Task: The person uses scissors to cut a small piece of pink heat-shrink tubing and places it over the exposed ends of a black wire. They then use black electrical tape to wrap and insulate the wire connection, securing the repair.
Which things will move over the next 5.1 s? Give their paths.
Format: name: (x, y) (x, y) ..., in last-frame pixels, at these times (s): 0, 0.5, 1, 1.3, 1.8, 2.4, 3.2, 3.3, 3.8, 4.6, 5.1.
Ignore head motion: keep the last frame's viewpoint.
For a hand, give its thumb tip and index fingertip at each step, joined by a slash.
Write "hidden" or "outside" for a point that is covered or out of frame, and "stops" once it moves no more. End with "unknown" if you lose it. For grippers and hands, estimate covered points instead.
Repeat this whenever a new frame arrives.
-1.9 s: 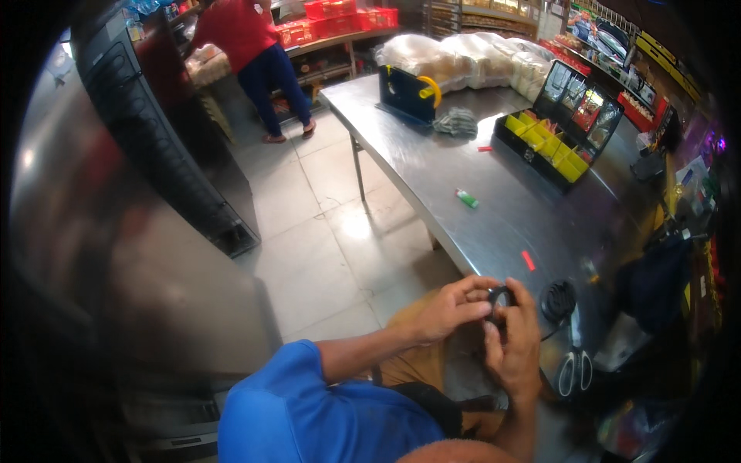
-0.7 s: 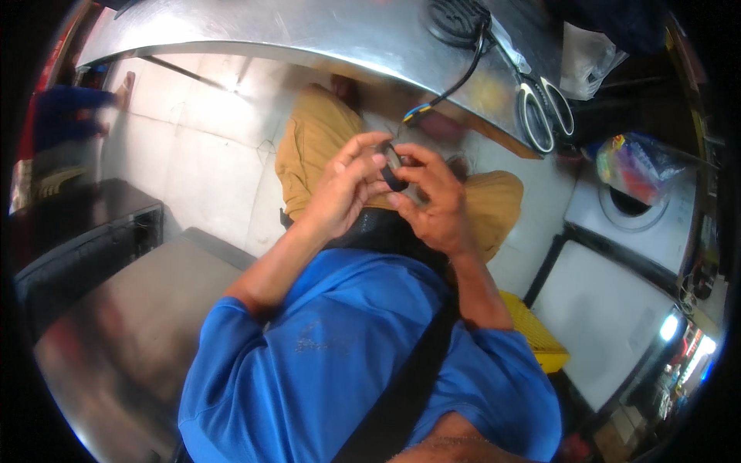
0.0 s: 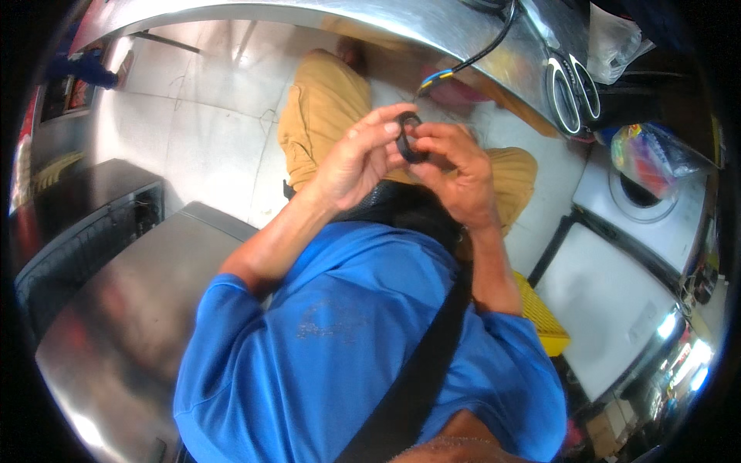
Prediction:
black electrical tape roll: (411, 137) (403, 138) (400, 142) (398, 144) (434, 153) (433, 166) (424, 167) (422, 169) (422, 167) (417, 161) (415, 165)
left hand: (394, 126)/(413, 111) (377, 115)/(407, 111) (372, 117)/(403, 132) (368, 121)/(402, 133) (417, 180)/(418, 157) (407, 169)/(418, 154) (394, 161)/(396, 151) (391, 164)/(391, 153) (397, 165)/(399, 151) (398, 156)/(402, 143) (396, 160)/(398, 153)
right hand: (410, 169)/(415, 145) (406, 167)/(408, 143) (399, 163)/(401, 145) (400, 160)/(398, 138) (422, 173)/(430, 114) (418, 184)/(415, 128) (397, 181)/(409, 129) (396, 181)/(407, 131) (399, 181)/(408, 128) (398, 180)/(407, 127) (398, 170)/(401, 147)

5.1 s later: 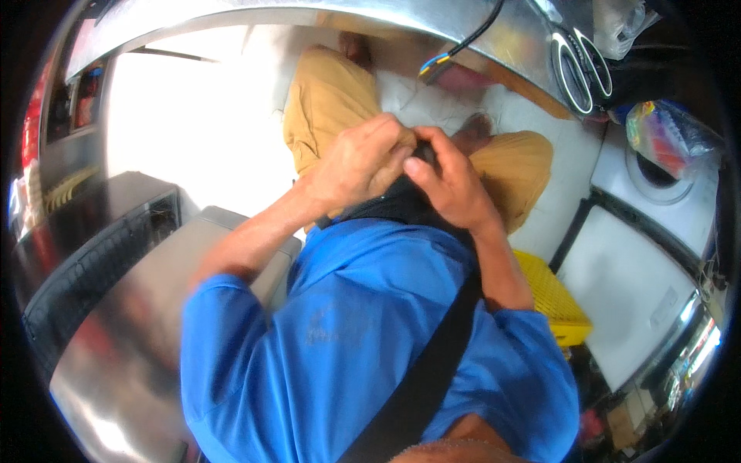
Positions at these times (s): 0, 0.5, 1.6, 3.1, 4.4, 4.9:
black electrical tape roll: (424, 156) (430, 151) (431, 65) (438, 82) (447, 87) (448, 91)
black cable with round base: (480, 30) (480, 30) (477, 27) (467, 21) (469, 25) (475, 26)
left hand: (404, 152)/(405, 145) (412, 132)/(416, 133) (407, 88)/(409, 62) (396, 82)/(401, 70) (403, 76)/(409, 74) (410, 76)/(408, 65)
right hand: (405, 163)/(408, 138) (439, 140)/(436, 135) (426, 78)/(423, 76) (416, 81)/(414, 81) (419, 80)/(416, 82) (422, 84)/(426, 83)

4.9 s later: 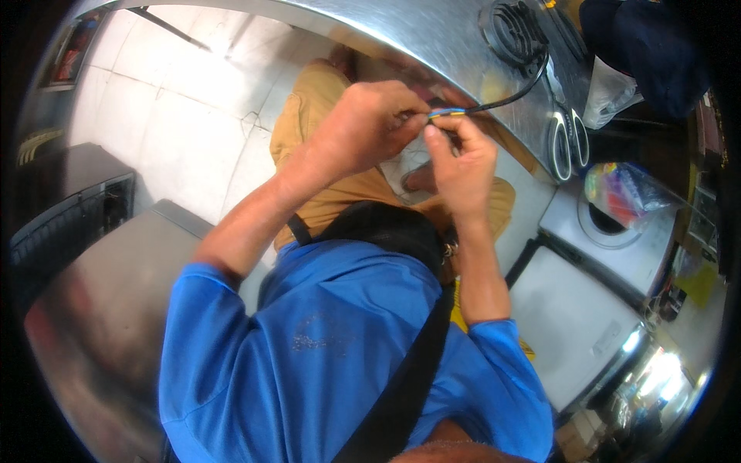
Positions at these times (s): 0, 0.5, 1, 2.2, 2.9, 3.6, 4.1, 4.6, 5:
black electrical tape roll: (449, 139) (446, 140) (446, 135) (406, 68) (385, 80) (417, 135) (440, 130) (442, 134) (432, 144)
black cable with round base: (507, 101) (504, 100) (502, 97) (535, 74) (528, 78) (493, 99) stops
left hand: (421, 119)/(422, 108) (414, 125)/(414, 117) (413, 122)/(405, 118) (400, 119)/(375, 117) (404, 122)/(400, 109) (406, 122)/(403, 123) (401, 119)/(403, 112) (396, 124)/(393, 121) (393, 104)/(395, 100)
right hand: (428, 128)/(430, 127) (428, 131)/(431, 132) (427, 130)/(428, 130) (402, 110)/(423, 91) (386, 71)/(411, 71) (398, 145)/(403, 95) (420, 125)/(418, 119) (417, 131)/(413, 132) (412, 143)/(412, 128)

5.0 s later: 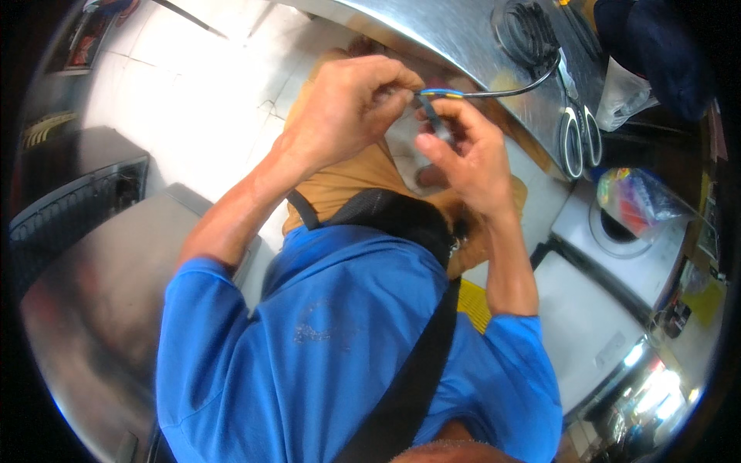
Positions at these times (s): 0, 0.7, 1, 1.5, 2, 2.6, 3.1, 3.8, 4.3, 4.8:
black electrical tape roll: (443, 133) (424, 43) (408, 32) (402, 73) (423, 113) (448, 117) (448, 124) (452, 102) (400, 64) (418, 110)
black cable with round base: (505, 94) (439, 94) (434, 89) (508, 90) (502, 85) (500, 89) (498, 86) (516, 87) (435, 104) (500, 89)
left hand: (405, 92)/(408, 88) (406, 96)/(392, 92) (409, 98)/(412, 83) (416, 106)/(411, 96) (412, 98)/(411, 96) (410, 106)/(407, 101) (412, 101)/(407, 98) (410, 91)/(394, 89) (411, 112)/(415, 92) (415, 100)/(413, 99)
right hand: (423, 131)/(424, 117) (412, 70)/(441, 62) (394, 41)/(418, 52) (425, 135)/(445, 100) (399, 126)/(407, 77) (427, 108)/(426, 103) (429, 116)/(421, 114) (441, 138)/(450, 109) (400, 39)/(435, 56) (395, 133)/(414, 65)

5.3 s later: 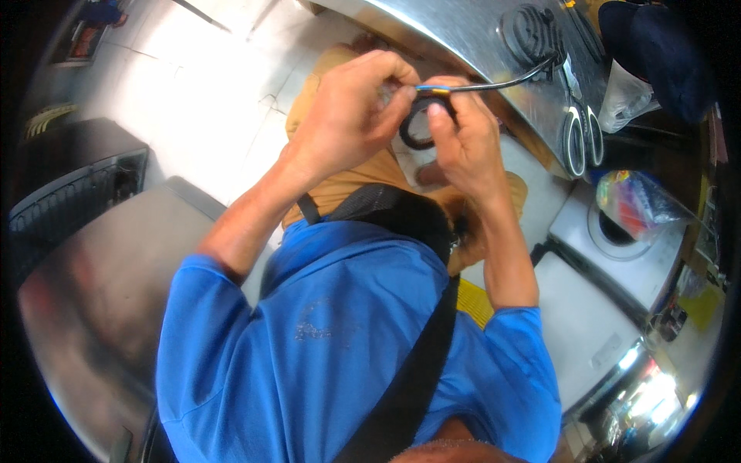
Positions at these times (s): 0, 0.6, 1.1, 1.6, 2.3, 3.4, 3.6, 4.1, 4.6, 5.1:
black electrical tape roll: (425, 123) (431, 119) (451, 119) (453, 103) (457, 72) (430, 110) (436, 119) (445, 120) (457, 122) (461, 141)
black cable with round base: (500, 86) (507, 89) (506, 84) (504, 81) (546, 79) (509, 86) (508, 90) (509, 90) (510, 84) (512, 95)
left hand: (411, 88)/(408, 83) (418, 92)/(414, 90) (419, 99)/(418, 94) (419, 90)/(415, 89) (417, 92)/(402, 83) (416, 99)/(414, 96) (417, 97)/(418, 88) (417, 100)/(416, 93) (422, 99)/(416, 100) (423, 94)/(417, 82)
right hand: (419, 113)/(424, 87) (405, 125)/(426, 85) (431, 103)/(428, 99) (433, 104)/(422, 101) (441, 111)/(453, 89) (404, 120)/(414, 76) (417, 120)/(426, 86) (432, 117)/(431, 95) (435, 119)/(431, 107) (440, 150)/(452, 115)

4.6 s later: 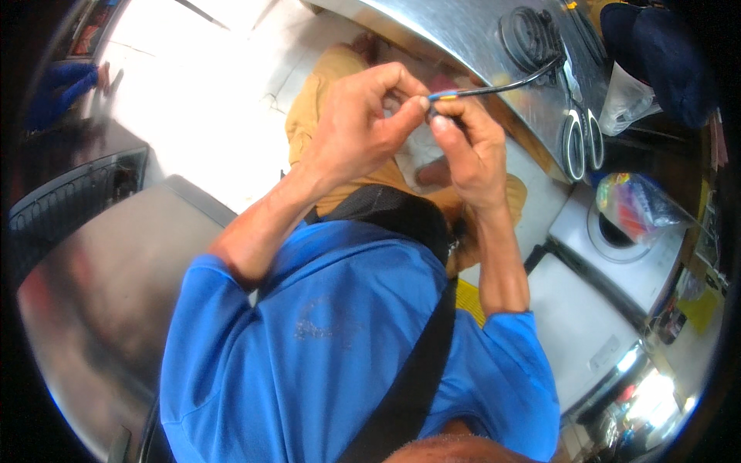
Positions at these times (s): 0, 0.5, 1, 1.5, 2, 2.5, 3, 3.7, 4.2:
black electrical tape roll: (456, 125) (459, 144) (435, 52) (444, 129) (438, 126) (439, 122) (452, 131) (458, 134) (481, 141)
black cable with round base: (509, 87) (512, 98) (446, 98) (512, 97) (493, 108) (484, 89) (482, 89) (478, 78) (510, 72)
left hand: (421, 102)/(415, 102) (422, 96)/(416, 84) (424, 111)/(427, 100) (432, 107)/(429, 99) (420, 109)/(426, 96) (427, 112)/(421, 104) (428, 109)/(420, 102) (429, 102)/(426, 92) (434, 83)/(418, 54)
right hand: (434, 121)/(430, 109) (438, 153)/(451, 118) (412, 47)/(453, 68) (445, 138)/(463, 109) (422, 130)/(432, 95) (429, 129)/(433, 103) (437, 122)/(434, 111) (439, 129)/(439, 108) (461, 159)/(478, 128)

